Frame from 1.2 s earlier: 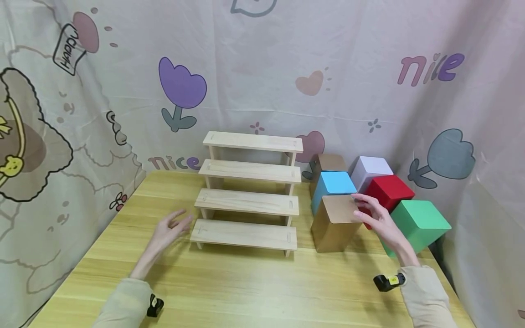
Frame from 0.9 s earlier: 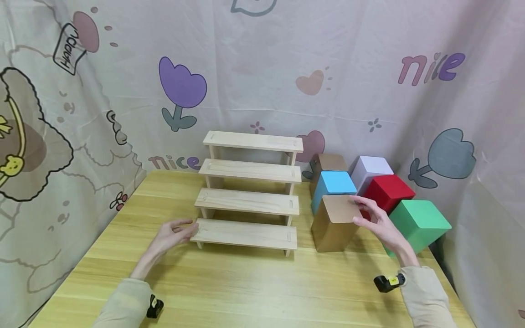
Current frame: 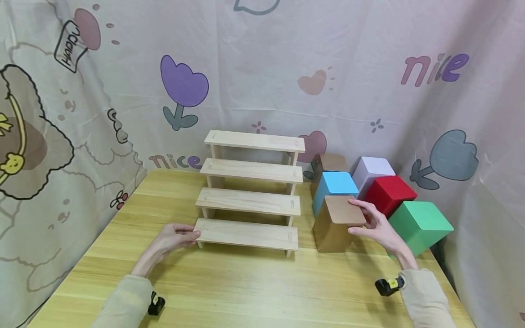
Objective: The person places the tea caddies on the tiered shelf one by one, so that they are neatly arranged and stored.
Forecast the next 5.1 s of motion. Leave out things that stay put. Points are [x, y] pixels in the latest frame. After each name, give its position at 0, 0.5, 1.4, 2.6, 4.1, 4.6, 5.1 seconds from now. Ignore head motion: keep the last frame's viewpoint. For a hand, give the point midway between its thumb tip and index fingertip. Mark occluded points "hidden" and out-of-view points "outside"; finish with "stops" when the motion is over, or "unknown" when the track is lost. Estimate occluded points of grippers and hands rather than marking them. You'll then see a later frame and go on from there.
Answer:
brown tea caddy: [340, 223] [340, 223] [341, 220] [340, 187] [299, 125] [274, 116] [261, 115]
right hand: [349, 216] [349, 217] [350, 214] [351, 173] [304, 102] [278, 94] [263, 94]

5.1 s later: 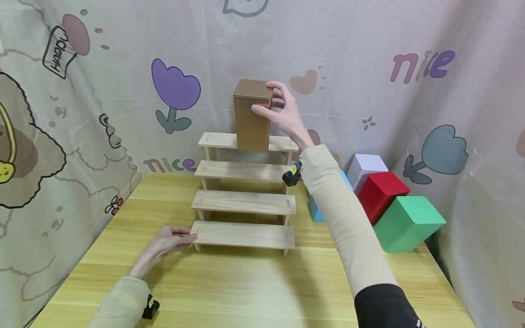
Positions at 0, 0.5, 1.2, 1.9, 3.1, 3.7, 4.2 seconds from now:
brown tea caddy: [253, 116] [243, 116] [238, 115] [234, 114] stops
right hand: [255, 94] [244, 94] [241, 98] [237, 97] [236, 97] [236, 96] [246, 98]

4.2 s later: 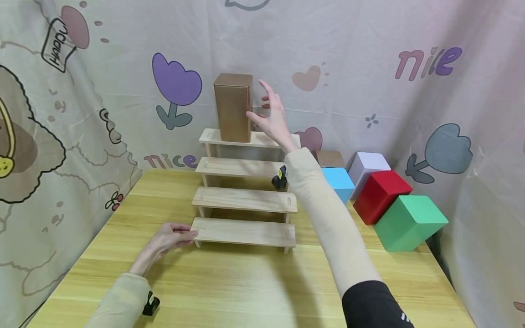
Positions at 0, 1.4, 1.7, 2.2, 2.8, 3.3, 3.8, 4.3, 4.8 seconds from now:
light blue tea caddy: [339, 186] [339, 186] [339, 186] [339, 186] [339, 186] [339, 186] [339, 186] [327, 199] [325, 199]
right hand: [248, 95] [349, 175] [343, 186] [339, 190] [335, 190] stops

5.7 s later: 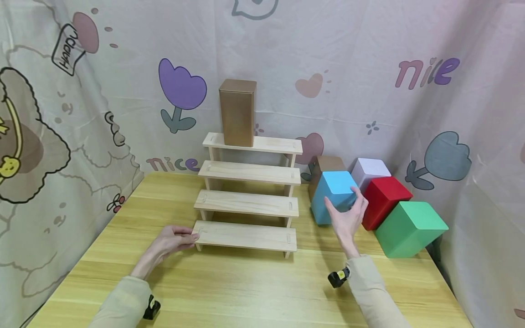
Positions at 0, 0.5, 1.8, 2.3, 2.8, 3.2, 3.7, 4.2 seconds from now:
light blue tea caddy: [334, 198] [337, 194] [341, 173] [341, 157] [332, 144] [322, 138] [306, 131] [293, 126]
right hand: [337, 193] [343, 189] [354, 163] [357, 143] [348, 126] [337, 119] [319, 110] [303, 104]

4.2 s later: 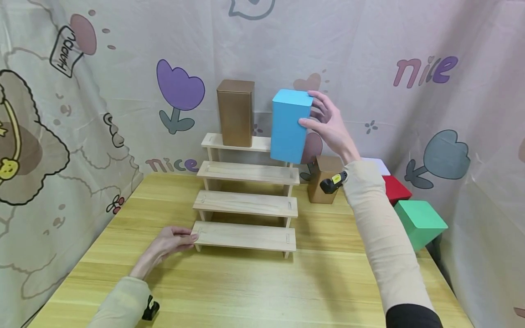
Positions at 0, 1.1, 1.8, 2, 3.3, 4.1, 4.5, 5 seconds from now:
light blue tea caddy: [290, 126] [280, 119] [279, 117] stops
right hand: [301, 104] [287, 99] [286, 98] [286, 98] [285, 98] [285, 100] [289, 112] [303, 137]

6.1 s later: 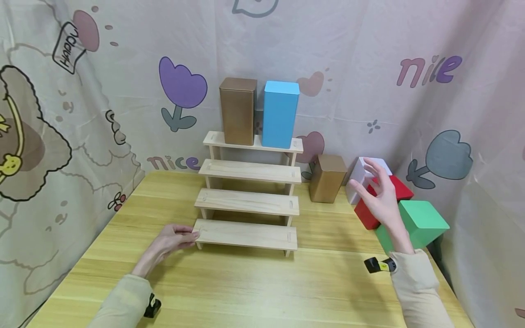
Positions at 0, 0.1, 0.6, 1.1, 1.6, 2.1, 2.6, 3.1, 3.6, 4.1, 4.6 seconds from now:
green tea caddy: [418, 227] [418, 227] [418, 227] [418, 227] [418, 227] [418, 227] [418, 227] [410, 231] [410, 231] [409, 229] [406, 224]
right hand: [356, 171] [362, 173] [390, 184] [408, 196] [417, 205] [422, 213] [418, 216] [418, 218] [420, 218] [421, 216] [416, 210]

